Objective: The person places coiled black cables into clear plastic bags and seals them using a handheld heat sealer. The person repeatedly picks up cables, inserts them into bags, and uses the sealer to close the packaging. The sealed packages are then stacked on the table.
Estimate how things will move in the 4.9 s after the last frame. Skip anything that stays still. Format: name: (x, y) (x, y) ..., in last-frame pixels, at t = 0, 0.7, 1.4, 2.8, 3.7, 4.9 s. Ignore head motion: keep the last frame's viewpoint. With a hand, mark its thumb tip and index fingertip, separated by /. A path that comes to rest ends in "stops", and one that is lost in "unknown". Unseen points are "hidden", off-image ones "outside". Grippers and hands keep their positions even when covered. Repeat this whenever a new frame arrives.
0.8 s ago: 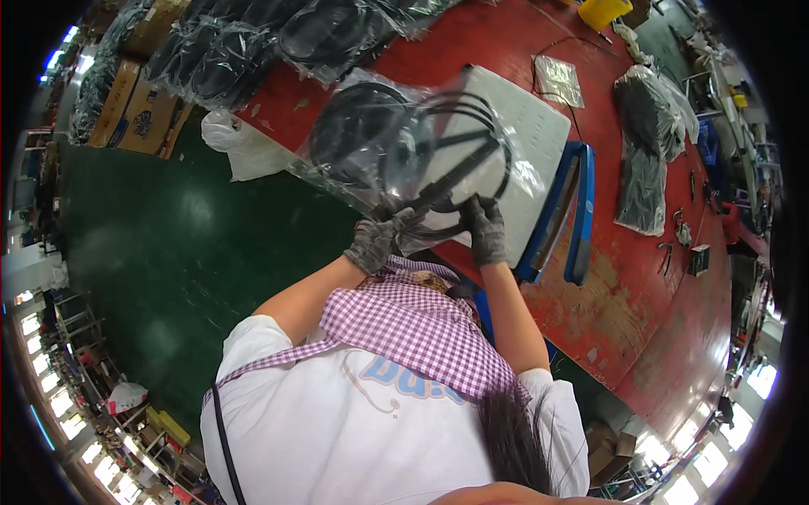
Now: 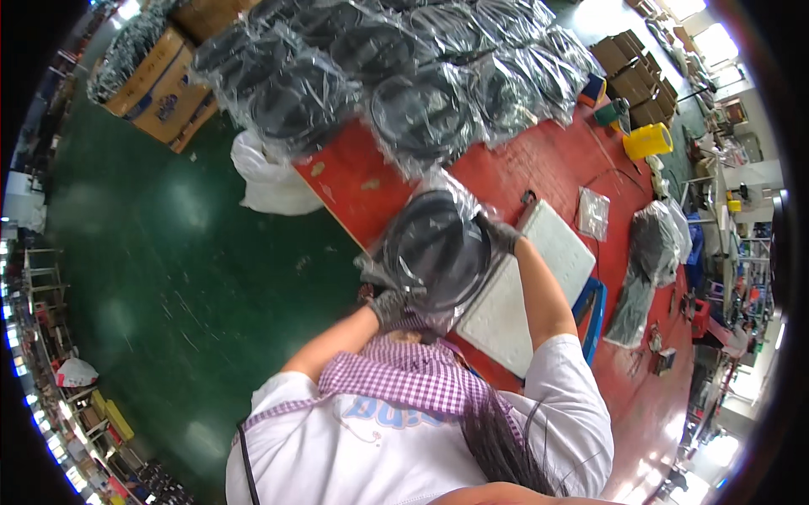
coiled black cable in clear bag: (437, 249) (372, 225) (345, 177) hidden hidden hidden
stack of bagged black cables: (432, 254) (377, 225) (339, 178) hidden hidden (265, 62)
left hand: (416, 319)/(425, 301) (344, 253)/(354, 250) (290, 227)/(306, 214) (140, 300)/(145, 304) (160, 77)/(159, 78) (238, 40)/(240, 55)
right hand: (480, 220)/(475, 222) (411, 216)/(410, 220) (415, 183)/(416, 185) (111, 158)/(110, 156) (171, 105)/(175, 107) (226, 89)/(233, 100)

